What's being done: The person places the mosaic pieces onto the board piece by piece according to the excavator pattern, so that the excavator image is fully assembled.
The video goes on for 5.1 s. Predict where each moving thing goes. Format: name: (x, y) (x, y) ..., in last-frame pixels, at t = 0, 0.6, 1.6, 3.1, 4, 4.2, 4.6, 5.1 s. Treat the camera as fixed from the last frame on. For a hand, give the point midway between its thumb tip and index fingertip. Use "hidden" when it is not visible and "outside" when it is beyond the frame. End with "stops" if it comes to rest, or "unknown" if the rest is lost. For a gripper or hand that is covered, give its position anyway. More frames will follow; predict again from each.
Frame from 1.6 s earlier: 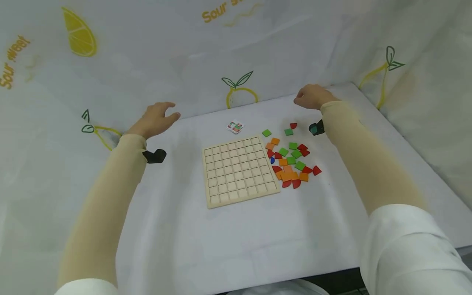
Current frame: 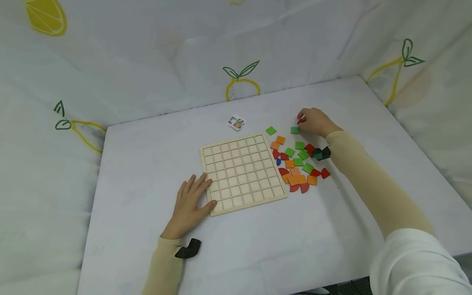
red quarter-circle tile: (301, 120) (295, 117) (255, 141) (253, 149) stops
right hand: (305, 121) (299, 119) (258, 144) (267, 137) (295, 156) (297, 160) (290, 154) (280, 146)

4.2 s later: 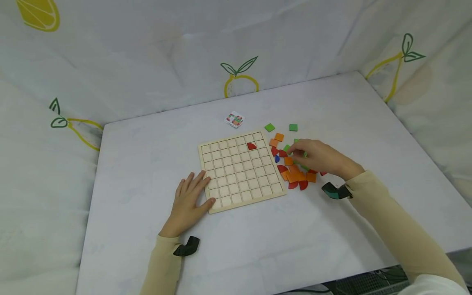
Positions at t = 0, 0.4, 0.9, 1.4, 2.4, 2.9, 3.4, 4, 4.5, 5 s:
orange square tile: (274, 143) (274, 143) (273, 144) (276, 142) (242, 142) (242, 148) stops
right hand: (295, 158) (289, 151) (279, 144) (281, 144) (248, 140) (247, 145) (245, 144) (264, 138) (278, 152) (278, 153)

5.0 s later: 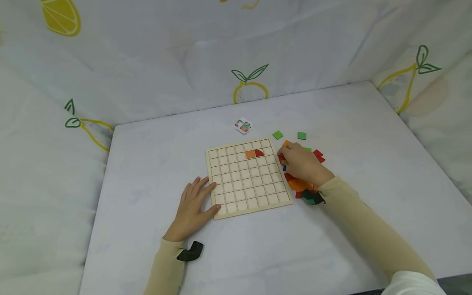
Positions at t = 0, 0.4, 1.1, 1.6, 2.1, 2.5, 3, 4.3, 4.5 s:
red quarter-circle tile: (282, 158) (284, 156) (249, 142) (239, 153) (242, 157) stops
right hand: (286, 161) (286, 157) (257, 141) (246, 149) (246, 154) (245, 152) (263, 139) (299, 143) (306, 145)

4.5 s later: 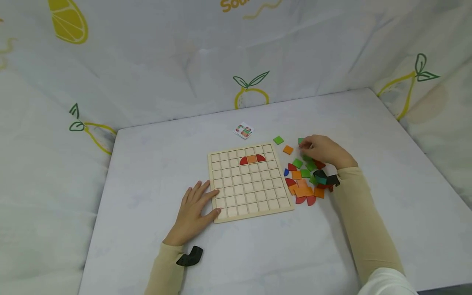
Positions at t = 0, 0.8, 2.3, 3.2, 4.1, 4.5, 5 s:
green square tile: hidden (300, 150) (263, 164) stops
green square tile: (278, 140) (278, 140) (278, 140) (278, 140) (278, 140) (276, 146) (274, 153)
right hand: (306, 150) (303, 152) (266, 167) (267, 163) (281, 150) (287, 151) (278, 150)

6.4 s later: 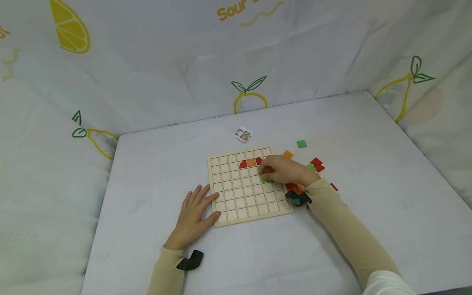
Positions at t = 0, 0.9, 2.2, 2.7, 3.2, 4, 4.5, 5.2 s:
green square tile: (311, 167) hidden (310, 168) (310, 164) (289, 158) (263, 170) (257, 175) (256, 179)
right hand: (268, 178) (287, 160) (315, 170) (314, 167) (293, 162) (265, 172) (259, 178) (258, 182)

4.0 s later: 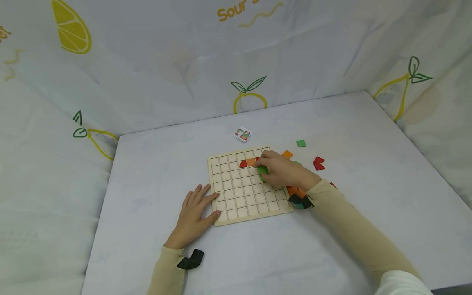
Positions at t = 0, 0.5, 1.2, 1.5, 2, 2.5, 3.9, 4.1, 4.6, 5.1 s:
green square tile: (263, 170) (257, 174) (255, 178) (255, 179) (256, 179) (256, 179) (256, 179) (256, 179) (256, 179) hidden
green square tile: (296, 165) (296, 165) (296, 165) (296, 165) (296, 165) (296, 165) (286, 156) (275, 157) (256, 163) (248, 174)
right hand: (265, 172) (258, 177) (257, 182) (258, 181) (280, 169) (296, 166) (287, 161) (277, 161) (258, 168) (250, 177)

